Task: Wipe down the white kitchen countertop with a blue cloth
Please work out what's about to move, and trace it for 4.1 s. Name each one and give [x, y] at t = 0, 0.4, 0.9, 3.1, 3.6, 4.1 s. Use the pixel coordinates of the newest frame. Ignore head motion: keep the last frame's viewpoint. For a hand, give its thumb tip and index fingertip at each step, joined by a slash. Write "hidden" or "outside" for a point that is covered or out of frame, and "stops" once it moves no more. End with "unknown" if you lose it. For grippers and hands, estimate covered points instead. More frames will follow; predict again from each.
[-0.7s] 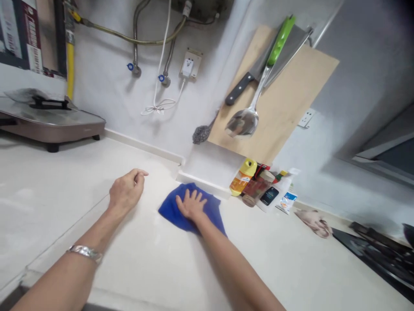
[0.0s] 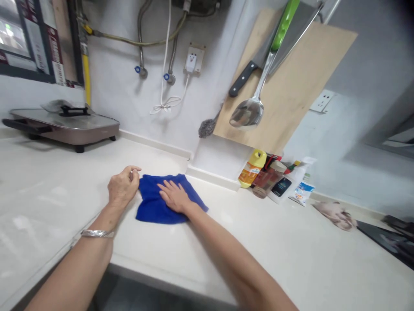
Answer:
blue cloth: [167, 200] [206, 271] outside hidden outside outside
left hand: [136, 171]/[140, 171] [140, 178]/[144, 177] [156, 189]/[158, 188] unknown
right hand: [159, 195]/[157, 187] [200, 301]/[184, 257] outside/[290, 310] unknown

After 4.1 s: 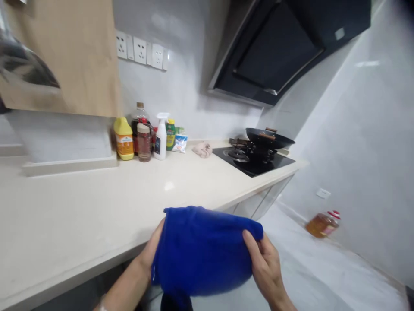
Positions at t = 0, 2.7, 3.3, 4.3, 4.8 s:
blue cloth: [204, 251] [206, 174] [184, 169] [160, 220] [139, 221]
right hand: [243, 234]/[237, 229] [192, 168]/[196, 165] [172, 167]/[174, 163] [152, 231]/[143, 217] [125, 244]/[115, 226]

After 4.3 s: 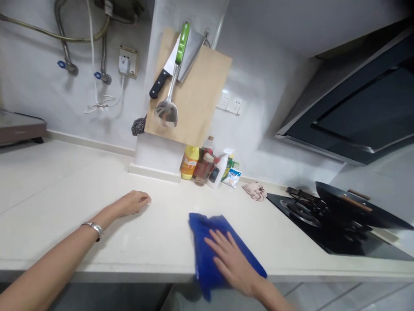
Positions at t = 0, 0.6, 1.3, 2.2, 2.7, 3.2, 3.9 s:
blue cloth: [222, 252] [204, 244] [120, 202] [227, 236] [186, 257] [73, 250] [110, 183]
left hand: [151, 200]/[150, 205] [87, 187]/[91, 188] unknown
right hand: [214, 260]/[205, 240] [189, 259]/[182, 237] [104, 200]/[106, 189] [217, 228]/[214, 217] [175, 276]/[167, 250] [44, 264]/[39, 240] [92, 180]/[95, 174]

